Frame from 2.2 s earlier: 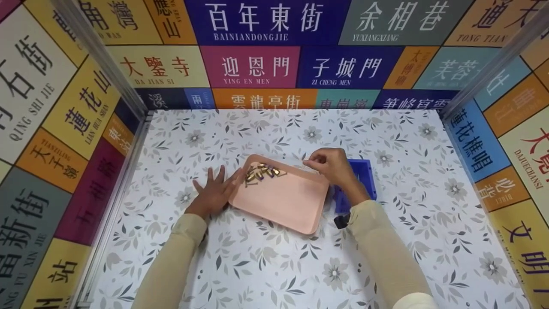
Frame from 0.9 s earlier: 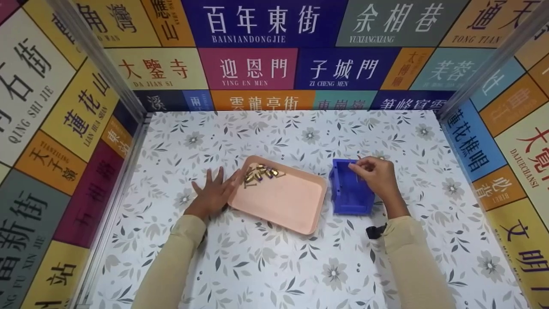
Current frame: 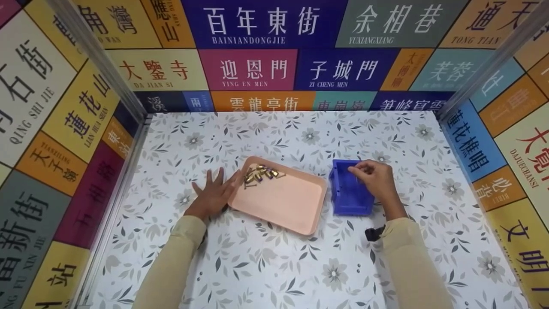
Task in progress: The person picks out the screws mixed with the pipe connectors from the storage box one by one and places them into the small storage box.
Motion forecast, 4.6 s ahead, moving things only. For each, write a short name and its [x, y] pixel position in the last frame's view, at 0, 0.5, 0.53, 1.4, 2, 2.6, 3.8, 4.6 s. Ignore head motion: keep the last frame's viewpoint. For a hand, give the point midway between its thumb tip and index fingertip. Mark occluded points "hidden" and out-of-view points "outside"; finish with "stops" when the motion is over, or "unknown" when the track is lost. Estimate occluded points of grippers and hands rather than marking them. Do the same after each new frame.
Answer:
small dark screw: [348, 169] hidden hidden hidden [357, 178] stops
right hand: [357, 165] [354, 165] [354, 165] [310, 160] [289, 161] [284, 165] [283, 176] [286, 176]

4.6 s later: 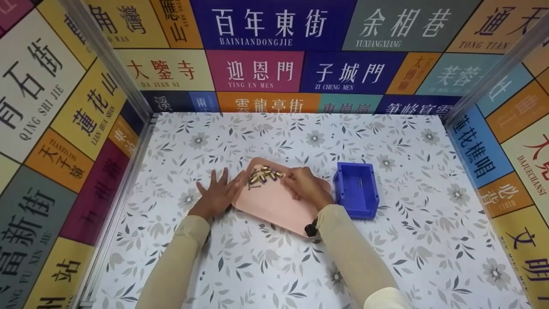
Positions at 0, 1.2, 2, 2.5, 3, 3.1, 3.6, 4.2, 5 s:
small dark screw: [282, 179] [326, 160] [357, 168] [357, 170] [357, 171] [356, 171] hidden hidden hidden
right hand: [290, 177] [332, 159] [363, 166] [363, 168] [364, 168] [363, 169] [363, 168] [349, 161] [293, 159]

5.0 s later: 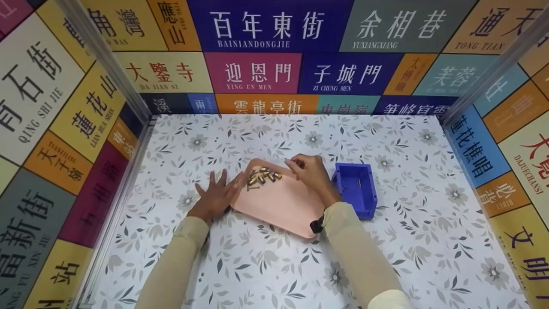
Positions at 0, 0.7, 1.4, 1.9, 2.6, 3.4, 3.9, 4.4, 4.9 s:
small dark screw: hidden hidden hidden hidden hidden hidden [279, 166] [295, 158] [319, 155]
right hand: [292, 160] [279, 166] [279, 169] [278, 174] [277, 175] [275, 171] [284, 163] [302, 156] [327, 153]

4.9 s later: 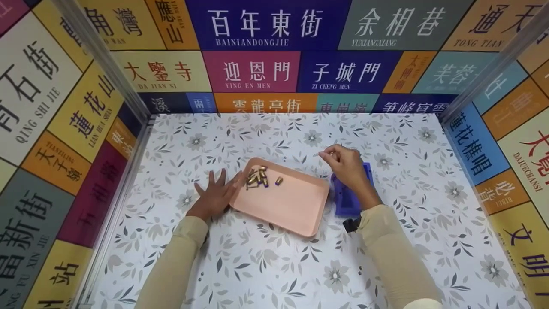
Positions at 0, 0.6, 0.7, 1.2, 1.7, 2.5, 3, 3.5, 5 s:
small dark screw: [318, 154] [350, 164] [352, 166] [352, 170] hidden hidden hidden hidden hidden
right hand: [326, 151] [358, 162] [360, 164] [360, 166] [360, 167] [337, 164] [297, 161] [272, 166] [260, 183]

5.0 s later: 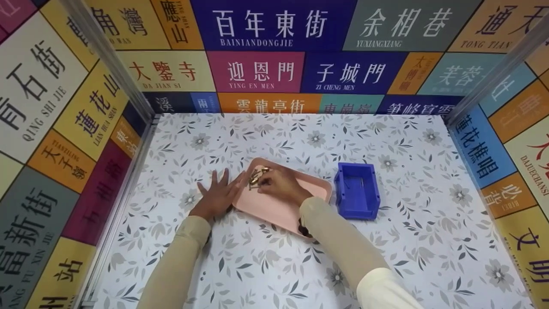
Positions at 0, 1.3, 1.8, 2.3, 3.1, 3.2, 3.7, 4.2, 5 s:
small dark screw: hidden [271, 174] [293, 166] [324, 164] [353, 174] [354, 173] [354, 174] hidden hidden
right hand: [263, 183] [278, 172] [302, 163] [334, 160] [363, 169] [363, 169] [363, 170] [363, 169] [342, 167]

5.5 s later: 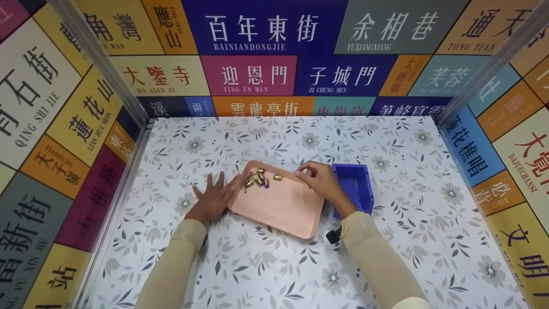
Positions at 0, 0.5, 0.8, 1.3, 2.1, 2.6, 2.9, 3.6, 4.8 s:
right hand: [301, 168] [281, 165] [274, 167] [262, 171] [257, 173] [256, 173] [257, 175] [258, 181] [265, 174]

